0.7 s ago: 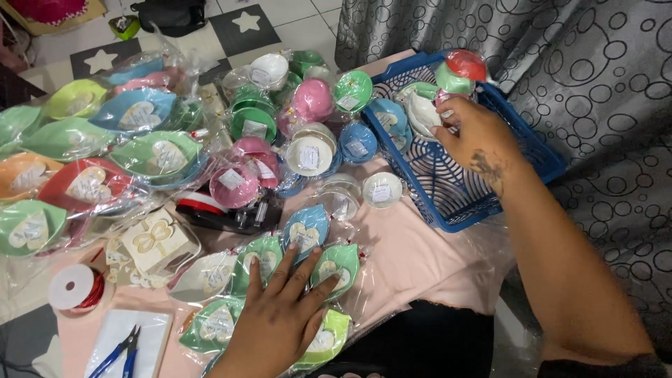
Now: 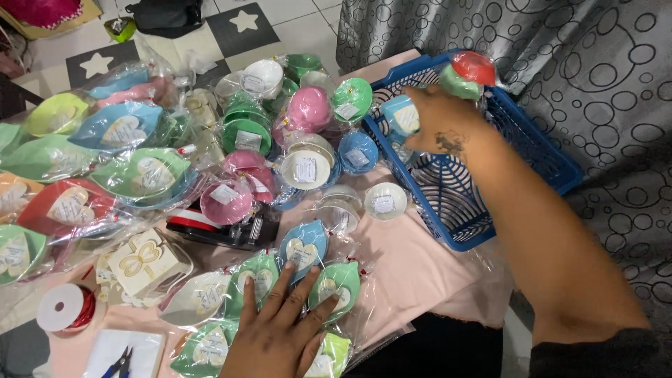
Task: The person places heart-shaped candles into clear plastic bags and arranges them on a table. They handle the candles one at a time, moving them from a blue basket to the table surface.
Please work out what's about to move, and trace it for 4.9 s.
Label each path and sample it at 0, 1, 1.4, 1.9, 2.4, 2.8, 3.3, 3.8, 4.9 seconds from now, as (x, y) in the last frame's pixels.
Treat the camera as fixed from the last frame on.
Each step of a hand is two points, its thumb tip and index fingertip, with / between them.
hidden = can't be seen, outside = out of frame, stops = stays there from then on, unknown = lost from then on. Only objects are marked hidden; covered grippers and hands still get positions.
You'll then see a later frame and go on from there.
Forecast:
wrapped blue leaf-shaped candle with heart tag: (401, 117) (371, 319) (361, 320) (363, 322) (363, 322) (363, 322) (363, 322) (363, 322) hidden
wrapped blue leaf-shaped candle with heart tag: hidden (404, 155) (404, 155) (406, 147) (420, 141) (430, 289) (381, 320) (386, 307) (367, 322)
right hand: (405, 145)/(404, 87) (391, 313)/(371, 279) (368, 311)/(363, 289) (412, 165)/(401, 144) (430, 157)/(445, 157) (452, 268)/(433, 259) (391, 293)/(379, 289) (401, 285)/(405, 285) (374, 299)/(371, 287)

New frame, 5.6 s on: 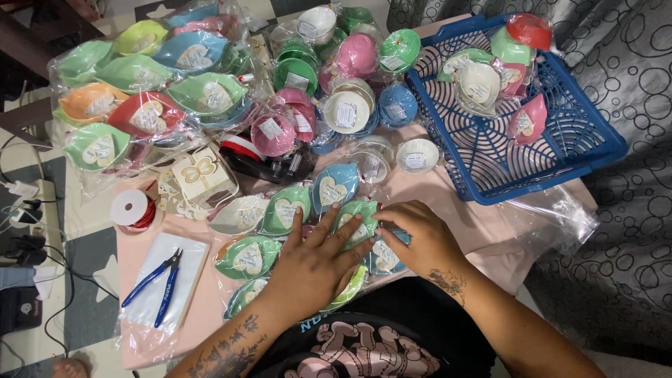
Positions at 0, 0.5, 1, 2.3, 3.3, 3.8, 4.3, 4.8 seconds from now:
wrapped pink leaf-shaped candle with heart tag: (528, 120) (528, 120) hidden (452, 187) (392, 253) (393, 261) (381, 260) hidden
left hand: (358, 269)/(372, 240) (357, 268)/(374, 239) (357, 270)/(375, 240) (381, 239)/(394, 226) (391, 238)/(393, 233) (389, 256)/(396, 217) (373, 281)/(361, 230) (348, 281)/(347, 231)
right hand: (380, 232)/(374, 218) (396, 233)/(394, 230) (516, 123)/(515, 111) (482, 205)/(471, 197) (416, 242)/(412, 215) (403, 236)/(397, 232) (392, 241)/(395, 211) (359, 249)/(352, 210)

